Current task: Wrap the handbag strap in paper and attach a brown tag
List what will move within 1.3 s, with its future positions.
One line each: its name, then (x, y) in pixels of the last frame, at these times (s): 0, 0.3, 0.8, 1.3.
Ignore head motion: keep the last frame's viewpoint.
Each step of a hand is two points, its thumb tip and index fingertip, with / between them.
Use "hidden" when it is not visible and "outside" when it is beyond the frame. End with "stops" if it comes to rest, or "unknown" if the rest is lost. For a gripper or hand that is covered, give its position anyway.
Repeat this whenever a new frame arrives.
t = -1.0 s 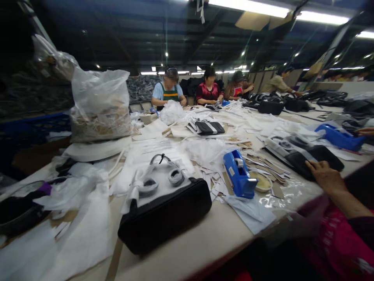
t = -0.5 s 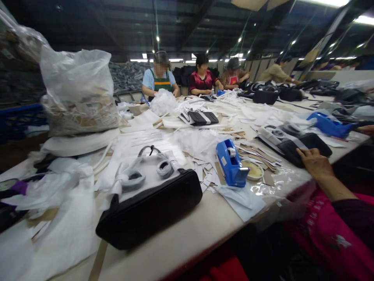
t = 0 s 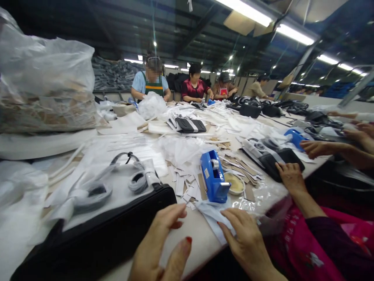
left hand: (185, 239)/(187, 213) (197, 225)/(202, 211) (213, 203)/(216, 204) (225, 195)/(224, 187)
right hand: (226, 221)/(224, 211) (225, 213)/(220, 210) (227, 210)/(222, 211) (230, 213)/(221, 212)

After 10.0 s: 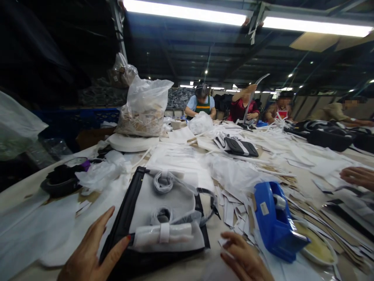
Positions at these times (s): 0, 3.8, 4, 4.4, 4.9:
black handbag with strap: (161, 215) (150, 206) (148, 208) stops
white wrapping paper sheet: hidden hidden (230, 279) (202, 274) outside
left hand: (120, 231)/(111, 207) (214, 277)/outside outside outside outside

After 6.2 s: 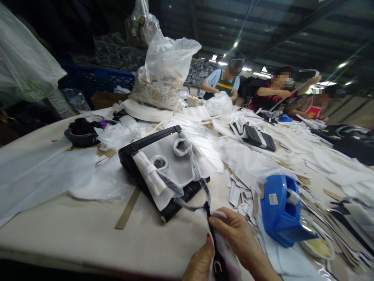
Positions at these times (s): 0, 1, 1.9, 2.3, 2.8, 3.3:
white wrapping paper sheet: (217, 246) (217, 245) (207, 241) (207, 236) (205, 237) (205, 239)
left hand: (209, 233)/(220, 239) (218, 255)/(218, 249) unknown
right hand: (209, 219)/(212, 225) (210, 220)/(212, 224) (210, 216)/(209, 221) (208, 230)/(206, 225) (201, 215)/(209, 226) (201, 214)/(212, 224)

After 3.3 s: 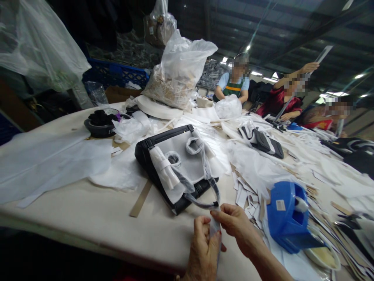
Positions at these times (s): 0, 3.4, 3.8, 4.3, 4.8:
white wrapping paper sheet: (215, 234) hidden hidden (214, 218) (209, 222)
piece of clear tape: hidden (318, 235) (307, 252) (217, 219) (210, 214)
right hand: (212, 211)/(222, 221) (327, 239)/(319, 241) (308, 254)/(306, 263) (219, 219)/(225, 232) (212, 214)/(217, 221)

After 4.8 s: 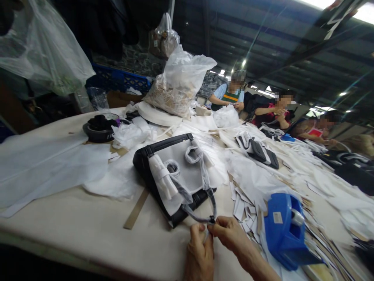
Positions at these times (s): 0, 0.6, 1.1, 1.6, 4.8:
white wrapping paper sheet: (206, 236) (209, 244) (210, 247) (211, 252) hidden
left hand: (207, 232)/(206, 230) (214, 231)/(212, 232) (215, 235)/(214, 238) (216, 232)/(214, 243) unknown
right hand: (210, 227)/(215, 235) (215, 231)/(217, 237) (217, 232)/(216, 232) (206, 231)/(206, 227) (336, 193)/(328, 196)

